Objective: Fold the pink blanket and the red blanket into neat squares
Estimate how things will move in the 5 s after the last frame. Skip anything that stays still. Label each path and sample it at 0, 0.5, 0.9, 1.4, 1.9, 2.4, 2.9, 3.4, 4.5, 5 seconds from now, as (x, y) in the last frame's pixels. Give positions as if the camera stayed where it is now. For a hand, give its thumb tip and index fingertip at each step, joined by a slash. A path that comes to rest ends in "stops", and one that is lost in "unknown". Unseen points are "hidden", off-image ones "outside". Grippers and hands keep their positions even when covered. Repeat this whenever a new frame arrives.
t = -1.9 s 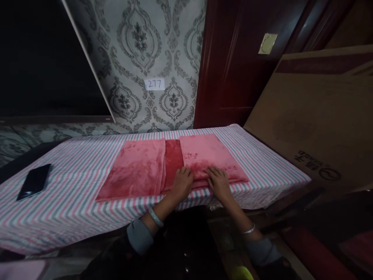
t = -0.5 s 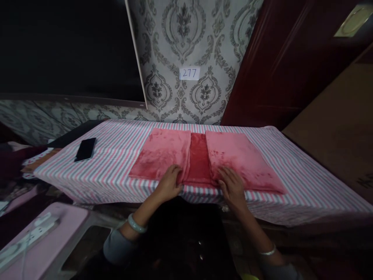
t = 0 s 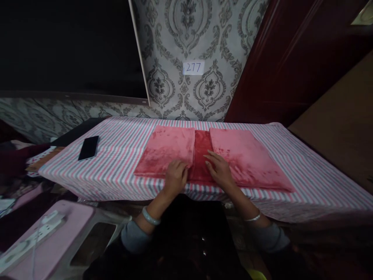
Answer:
left hand: (184, 169)/(188, 169) (188, 177)/(190, 172) (191, 172)/(193, 172) (192, 173)/(195, 173) (184, 159)/(184, 150) (179, 166)/(177, 153) (179, 166)/(177, 153) (169, 160)/(165, 149) (172, 140)/(166, 133) (171, 140)/(165, 133)

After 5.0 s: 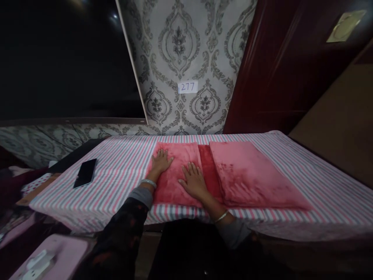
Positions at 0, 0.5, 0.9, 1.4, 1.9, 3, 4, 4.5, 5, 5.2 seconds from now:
pinkish-red plush blanket: (211, 171) (211, 171) (211, 171) (211, 171) (214, 173) (210, 173) (213, 175) (247, 171) (252, 165) (251, 166)
left hand: (172, 157)/(166, 150) (167, 168)/(163, 158) (167, 169)/(163, 159) (167, 170)/(163, 160) (167, 171)/(163, 161) (164, 152)/(161, 147) (184, 159)/(187, 150) (212, 171)/(208, 164) (222, 174)/(219, 168) (222, 174)/(215, 166)
right hand: (179, 179)/(183, 167) (181, 192)/(185, 175) (183, 176)/(186, 163) (188, 158)/(192, 150) (195, 151)/(192, 146) (186, 152)/(192, 146) (181, 146)/(180, 144) (272, 160)/(270, 161) (267, 139)/(266, 136) (271, 151)/(272, 148)

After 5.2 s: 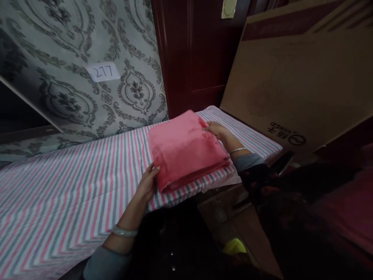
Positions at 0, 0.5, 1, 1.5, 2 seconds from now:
pinkish-red plush blanket: (185, 150) (188, 148) (188, 151) (190, 149) (156, 178)
left hand: (162, 167)/(157, 160) (164, 167)/(165, 164) (166, 167)/(168, 164) (177, 171)/(175, 163) (101, 178)/(108, 174)
right hand: (200, 130)/(200, 128) (202, 122)/(202, 120) (208, 137)/(210, 137) (209, 141)/(208, 140) (178, 188)/(178, 181)

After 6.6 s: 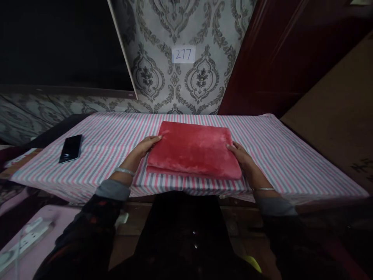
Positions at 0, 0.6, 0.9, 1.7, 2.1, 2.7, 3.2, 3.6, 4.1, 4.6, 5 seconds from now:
left hand: (163, 138)/(161, 140) (158, 158)/(154, 149) (159, 165)/(157, 151) (183, 141)/(177, 129) (182, 135)/(176, 127) (182, 134)/(176, 126) (196, 160)/(194, 147) (195, 160)/(193, 149) (181, 155)/(180, 144) (169, 155)/(167, 145) (197, 178)/(199, 162)
right hand: (225, 145)/(225, 142) (234, 166)/(234, 163) (231, 162)/(232, 152) (213, 139)/(217, 129) (207, 137)/(211, 130) (208, 137)/(213, 130) (198, 157)/(198, 147) (198, 158)/(197, 149) (209, 157)/(209, 147) (220, 158)/(220, 150) (189, 148)/(184, 138)

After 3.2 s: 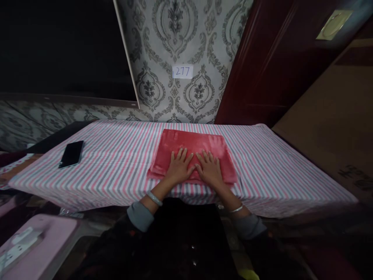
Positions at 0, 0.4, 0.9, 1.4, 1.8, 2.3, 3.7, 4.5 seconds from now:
left hand: (195, 165)/(193, 153) (194, 166)/(192, 156) (181, 161)/(179, 151) (169, 161)/(167, 151) (196, 184)/(198, 168) (194, 185)/(197, 169) (180, 136)/(177, 133) (175, 139)/(169, 133)
right hand: (196, 163)/(196, 153) (196, 164)/(196, 155) (207, 163)/(207, 154) (218, 164)/(217, 156) (188, 154)/(183, 145) (187, 146)/(187, 138) (207, 138)/(208, 138) (212, 145)/(215, 140)

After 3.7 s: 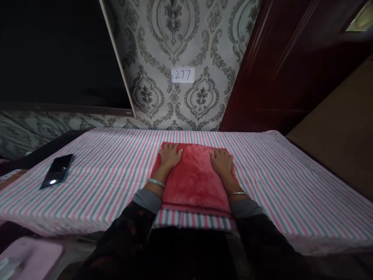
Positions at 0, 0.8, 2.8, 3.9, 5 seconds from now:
pinkish-red plush blanket: (195, 176) (195, 176) (195, 176) (198, 177) (192, 184)
left hand: (180, 149)/(177, 145) (174, 154)/(168, 145) (205, 218)/(212, 203) (153, 200)/(164, 182) (163, 147)/(162, 142)
right hand: (211, 151)/(213, 150) (218, 161)/(221, 153) (227, 193)/(226, 178) (237, 212)/(231, 189) unknown

